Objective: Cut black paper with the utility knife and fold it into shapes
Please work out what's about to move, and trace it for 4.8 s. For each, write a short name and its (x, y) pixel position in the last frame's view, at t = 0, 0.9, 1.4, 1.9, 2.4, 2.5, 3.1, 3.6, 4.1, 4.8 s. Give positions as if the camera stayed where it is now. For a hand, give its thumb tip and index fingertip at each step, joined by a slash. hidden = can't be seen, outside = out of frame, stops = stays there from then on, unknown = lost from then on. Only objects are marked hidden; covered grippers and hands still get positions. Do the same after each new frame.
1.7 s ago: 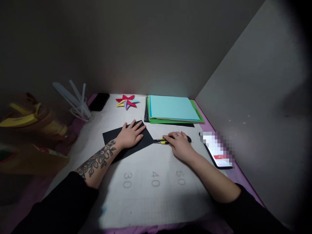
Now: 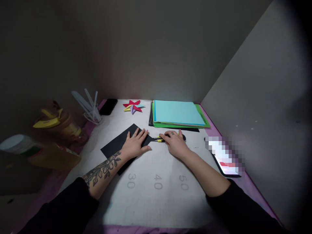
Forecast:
yellow and black utility knife: (167, 138) (167, 138) (166, 140) (164, 142) (163, 145) (162, 145) (158, 148) (156, 150) (155, 155) (156, 156)
left hand: (150, 147)/(148, 131) (142, 138)/(143, 129) unknown
right hand: (169, 141)/(159, 135) (170, 140)/(159, 136) (169, 141)/(159, 137) (168, 142)/(158, 139) (166, 144)/(156, 141) (166, 144)/(156, 141) (163, 150)/(150, 145) (161, 151)/(149, 146) (157, 154)/(148, 148) (157, 154)/(148, 150)

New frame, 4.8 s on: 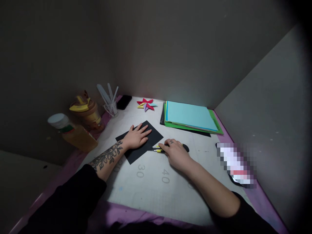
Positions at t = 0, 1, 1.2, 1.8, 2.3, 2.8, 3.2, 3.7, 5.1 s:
yellow and black utility knife: (168, 150) (164, 152) (162, 153) (159, 155) (149, 161) (175, 137) (197, 129) (198, 131) (198, 131)
black paper sheet: hidden hidden (139, 141) (139, 141) (139, 141) (139, 141) (139, 143) (145, 128) (149, 135)
right hand: (167, 151)/(158, 145) (164, 153)/(155, 148) (163, 154)/(153, 148) (160, 157)/(150, 151) (152, 165)/(141, 158) (177, 143)/(171, 133) (185, 130)/(185, 124) (163, 140)/(164, 129) (164, 149)/(155, 147)

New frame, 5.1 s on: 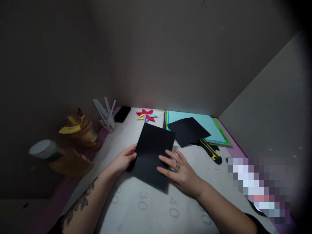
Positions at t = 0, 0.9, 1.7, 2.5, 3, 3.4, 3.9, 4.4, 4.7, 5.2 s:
black paper sheet: (152, 155) (165, 168) (155, 194) (156, 170) (159, 170) (152, 161) (155, 150) (156, 152) stops
left hand: (141, 153)/(145, 143) (149, 187)/(158, 172) (144, 167)/(151, 157) (143, 164)/(145, 149) (146, 167)/(149, 154) (141, 160)/(142, 147) (139, 158)/(141, 143) (147, 168)/(139, 144) (147, 167)/(142, 145) (148, 167)/(142, 145)
right hand: (169, 172)/(159, 169) (184, 178)/(167, 172) (179, 197)/(162, 194) (173, 184)/(164, 178) (170, 173)/(168, 169) (172, 180)/(168, 176) (173, 160)/(178, 167) (174, 164)/(180, 169) (174, 164)/(181, 169) (174, 163)/(176, 163)

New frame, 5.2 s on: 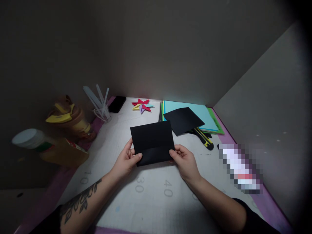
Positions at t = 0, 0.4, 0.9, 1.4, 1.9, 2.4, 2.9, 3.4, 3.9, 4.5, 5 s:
black paper sheet: (153, 142) (154, 143) (154, 143) (155, 142) (155, 143) (155, 143) (155, 143) (161, 169) (161, 177) (154, 141) (155, 149)
left hand: (144, 154)/(137, 135) (143, 153)/(141, 139) (143, 152)/(143, 142) (144, 155)/(141, 139) (147, 158)/(145, 145) (147, 157)/(146, 146) (145, 155)/(148, 151) (138, 157)/(145, 155) (132, 157)/(145, 165) (143, 152)/(143, 145) (142, 155)/(140, 138)
right hand: (169, 150)/(171, 151) (170, 149)/(172, 153) (170, 150)/(173, 154) (171, 148)/(174, 153) (171, 149)/(174, 154) (171, 149)/(174, 154) (171, 149)/(175, 155) (179, 154)/(174, 154) (185, 159)/(180, 158) (170, 156)/(170, 146) (169, 162)/(160, 155)

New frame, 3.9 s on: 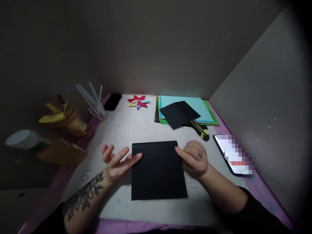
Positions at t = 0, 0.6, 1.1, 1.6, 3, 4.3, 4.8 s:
black paper sheet: (157, 169) (150, 136) (152, 143) (149, 153) (146, 146) (146, 141) (157, 146)
left hand: (129, 152)/(141, 159) (139, 147)/(140, 140) (138, 149)/(137, 133) (138, 151)/(142, 137) (132, 157)/(140, 150) (151, 158)/(149, 140) (143, 165)/(150, 157)
right hand: (180, 151)/(174, 149) (166, 149)/(167, 139) (166, 155)/(157, 148) (166, 170)/(154, 168) (147, 172)/(144, 162) (154, 150)/(159, 154) (165, 162)/(155, 161)

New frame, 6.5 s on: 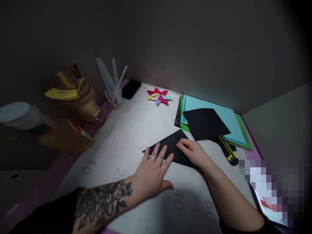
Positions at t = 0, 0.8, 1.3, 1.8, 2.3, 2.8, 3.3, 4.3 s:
right hand: (176, 144)/(182, 151) (176, 143)/(183, 149) (176, 142)/(184, 149) (176, 142)/(183, 149) (174, 141)/(182, 148) (173, 140)/(181, 147) (173, 140)/(181, 146) (174, 147)/(170, 138)

